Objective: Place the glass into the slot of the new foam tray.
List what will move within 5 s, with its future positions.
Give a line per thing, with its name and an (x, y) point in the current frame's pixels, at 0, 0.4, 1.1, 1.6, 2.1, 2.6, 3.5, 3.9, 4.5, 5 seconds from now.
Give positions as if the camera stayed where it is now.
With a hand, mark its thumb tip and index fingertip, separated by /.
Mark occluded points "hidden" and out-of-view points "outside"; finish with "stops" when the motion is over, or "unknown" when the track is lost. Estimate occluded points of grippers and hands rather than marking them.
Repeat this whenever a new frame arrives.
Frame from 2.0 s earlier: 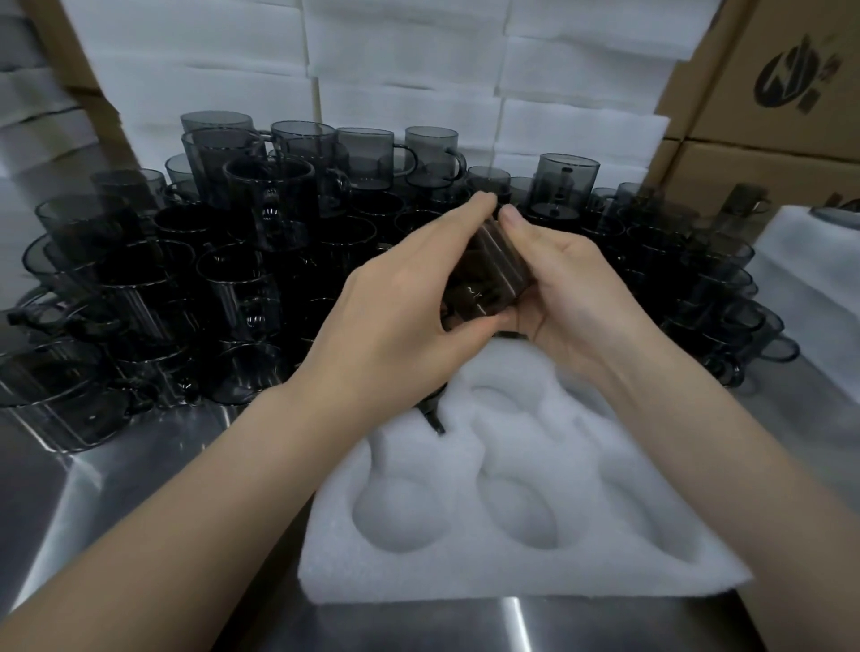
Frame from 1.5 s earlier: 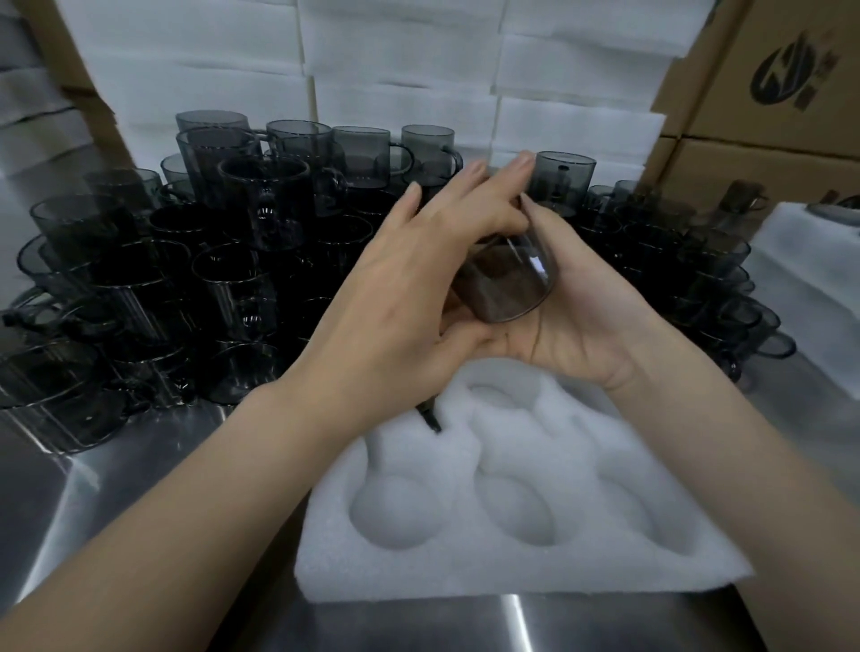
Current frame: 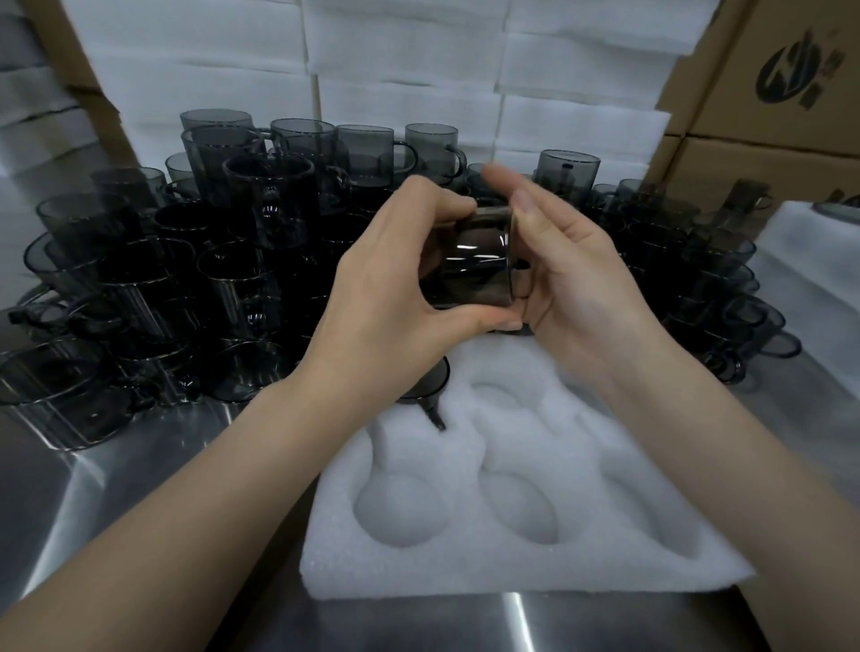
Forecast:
smoky gray glass mug: (470, 258) (444, 244) (470, 258) (487, 265) (504, 270) (511, 360) (487, 373) (506, 370) stops
smoky gray glass mug: hidden hidden hidden hidden (418, 231) (418, 231) (418, 231) (418, 231) (426, 241) (445, 263)
left hand: (525, 317)/(475, 212) (501, 296)/(433, 207) (512, 312)/(487, 197) (468, 318)/(501, 197) (473, 318)/(466, 195) (449, 291)/(478, 276) (404, 266)/(433, 266) (376, 268)/(409, 278) (466, 328)/(460, 326) (500, 306)/(445, 230)
right hand: (507, 195)/(478, 178) (498, 251)/(456, 189) (521, 191)/(498, 219) (499, 211)/(462, 209) (519, 249)/(481, 207) (486, 367)/(468, 317) (449, 381)/(425, 306) (473, 284)/(443, 268) (424, 237)/(431, 238) (437, 229)/(438, 210)

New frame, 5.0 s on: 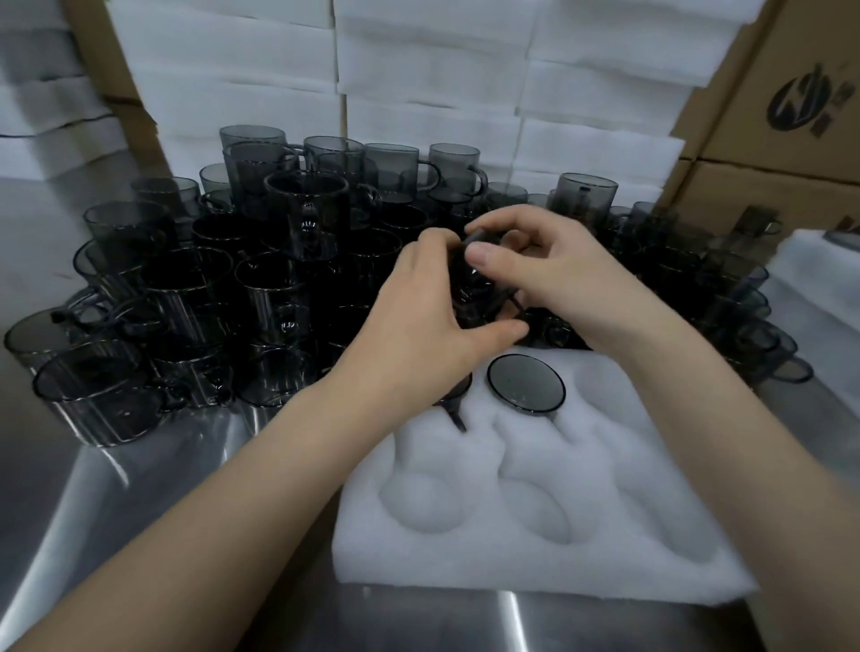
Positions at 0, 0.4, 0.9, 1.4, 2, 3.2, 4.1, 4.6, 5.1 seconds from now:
smoky gray glass mug: (477, 282) (480, 282) (490, 287) (483, 275) (486, 260) (456, 243) (477, 257) (505, 273) (515, 272)
left hand: (522, 323)/(469, 247) (508, 314)/(489, 254) (521, 338)/(498, 261) (497, 310)/(479, 247) (511, 293)/(456, 223) (477, 261)/(440, 192) (498, 300)/(443, 215) (507, 322)/(499, 228) (515, 319)/(505, 219)
right hand: (463, 248)/(464, 229) (482, 280)/(478, 249) (494, 225)/(503, 256) (487, 275)/(473, 235) (530, 187)/(515, 220) (510, 260)/(483, 268) (534, 195)/(506, 231) (488, 276)/(498, 242) (513, 210)/(527, 239)

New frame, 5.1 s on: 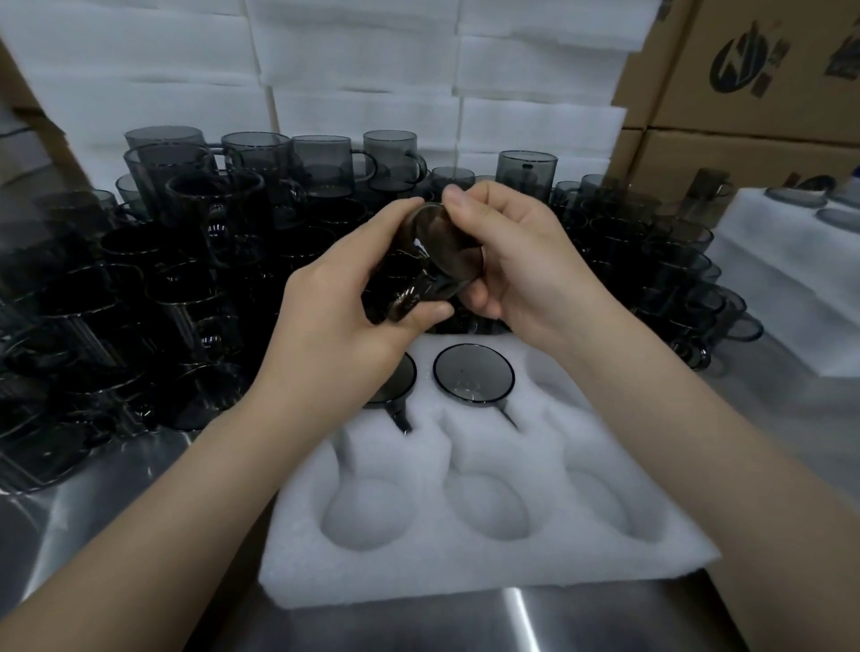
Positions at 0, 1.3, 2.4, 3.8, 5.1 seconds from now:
smoky gray glass mug: (427, 259) (403, 259) (425, 254) (442, 265) (437, 259)
left hand: (451, 308)/(431, 203) (458, 303)/(404, 178) (475, 304)/(413, 183) (464, 307)/(431, 172) (448, 295)/(392, 173)
right hand: (440, 193)/(457, 223) (392, 247)/(389, 176) (437, 175)/(384, 232) (425, 194)/(394, 210) (432, 228)/(382, 197)

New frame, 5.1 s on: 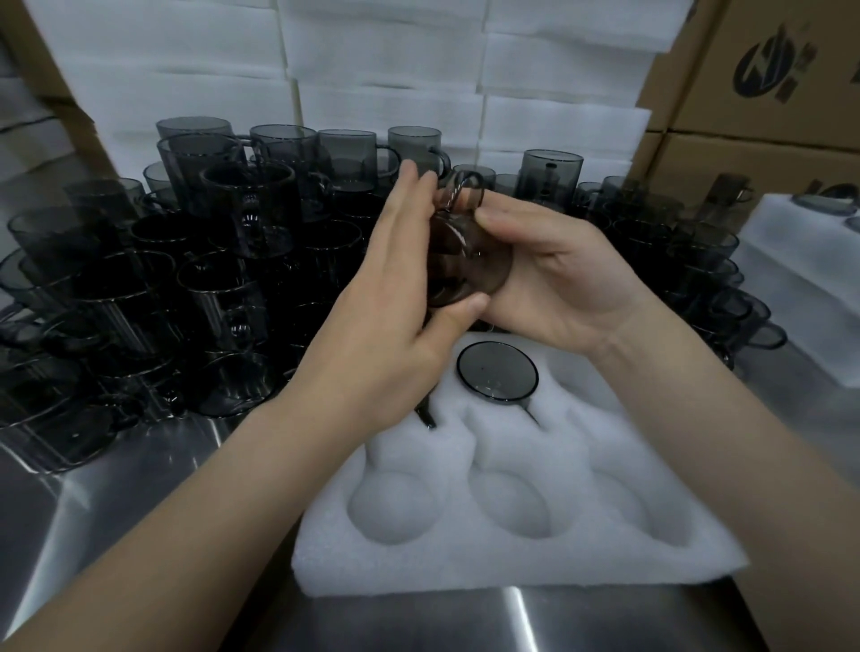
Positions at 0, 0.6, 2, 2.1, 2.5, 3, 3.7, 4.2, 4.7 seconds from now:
smoky gray glass mug: (465, 255) (456, 230) (450, 252) (455, 252) (456, 240) (579, 343) (581, 370) stops
smoky gray glass mug: (548, 180) (548, 180) (548, 180) (548, 180) (548, 180) (548, 180) (548, 180) (545, 179) (473, 202)
left hand: (476, 291)/(424, 168) (442, 246)/(400, 136) (494, 276)/(439, 186) (498, 275)/(449, 174) (476, 266)/(445, 210) (498, 355)/(487, 323) (472, 350)/(482, 344) (469, 347)/(480, 342) (472, 305)/(431, 200)
right hand: (462, 225)/(411, 193) (482, 179)/(429, 189) (473, 180)/(423, 166) (474, 180)/(428, 163) (467, 176)/(392, 224) (541, 357)/(533, 312) (518, 371)/(516, 302) (537, 178)/(546, 131) (455, 209)/(480, 138)

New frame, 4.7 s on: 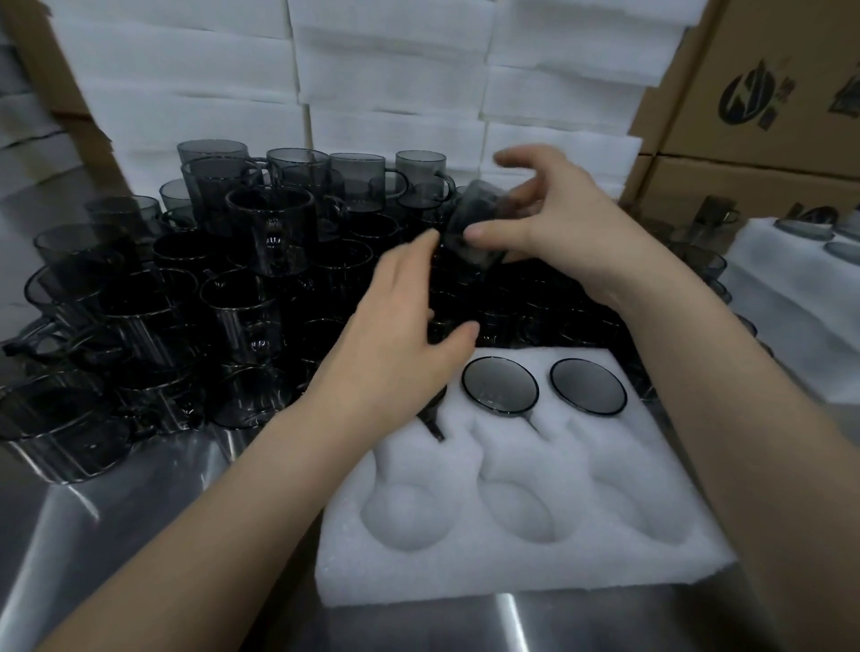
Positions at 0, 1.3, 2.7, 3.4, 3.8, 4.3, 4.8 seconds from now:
smoky gray glass mug: (480, 226) (442, 279) (436, 265) (441, 276) (442, 280) (435, 274) (463, 257)
left hand: (479, 323)/(440, 223) (458, 331)/(451, 248) (464, 290)/(435, 230) (458, 294)/(444, 235) (482, 314)/(447, 229) (463, 287)/(421, 210) (465, 289)/(448, 228)
right hand: (463, 232)/(486, 166) (473, 261)/(438, 231) (486, 237)/(497, 272) (498, 213)/(523, 274) (475, 224)/(487, 286) (456, 258)/(439, 226) (482, 268)/(438, 209)

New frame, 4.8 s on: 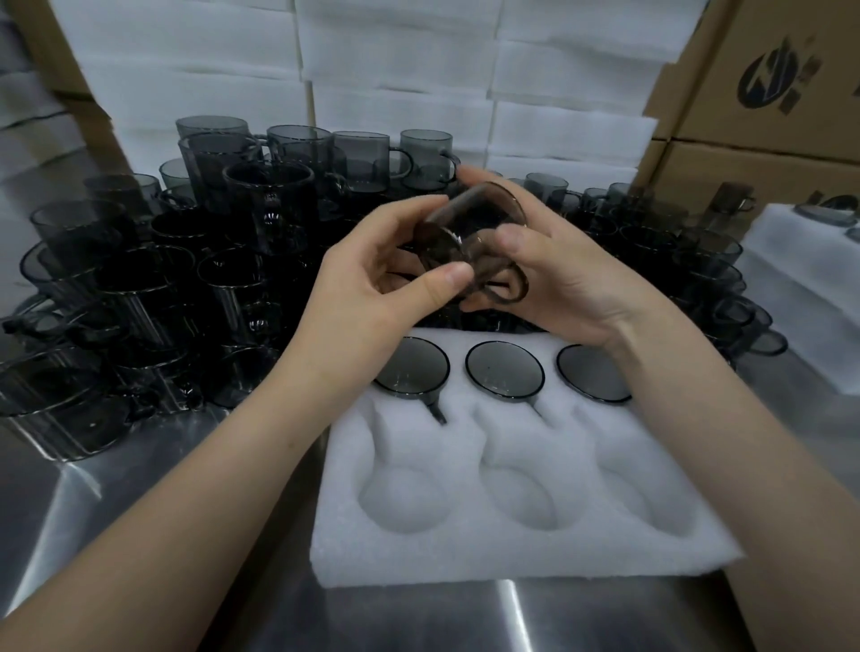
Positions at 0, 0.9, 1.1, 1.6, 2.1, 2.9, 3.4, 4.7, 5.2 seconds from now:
smoky gray glass mug: (468, 233) (462, 246) (466, 240) (491, 250) (472, 243) (459, 244) (466, 247) (451, 248) (454, 243)
left hand: (469, 269)/(453, 205) (455, 264)/(449, 201) (458, 267)/(450, 197) (460, 288)/(468, 192) (496, 291)/(459, 192) (497, 285)/(435, 179) (501, 298)/(448, 181) (471, 292)/(447, 204) (482, 288)/(445, 192)
right hand: (488, 245)/(443, 186) (476, 198)/(438, 201) (484, 184)/(434, 194) (487, 181)/(433, 211) (491, 174)/(433, 216) (467, 205)/(431, 212) (467, 199)/(459, 211) (420, 274)/(462, 211) (463, 196)/(455, 213)

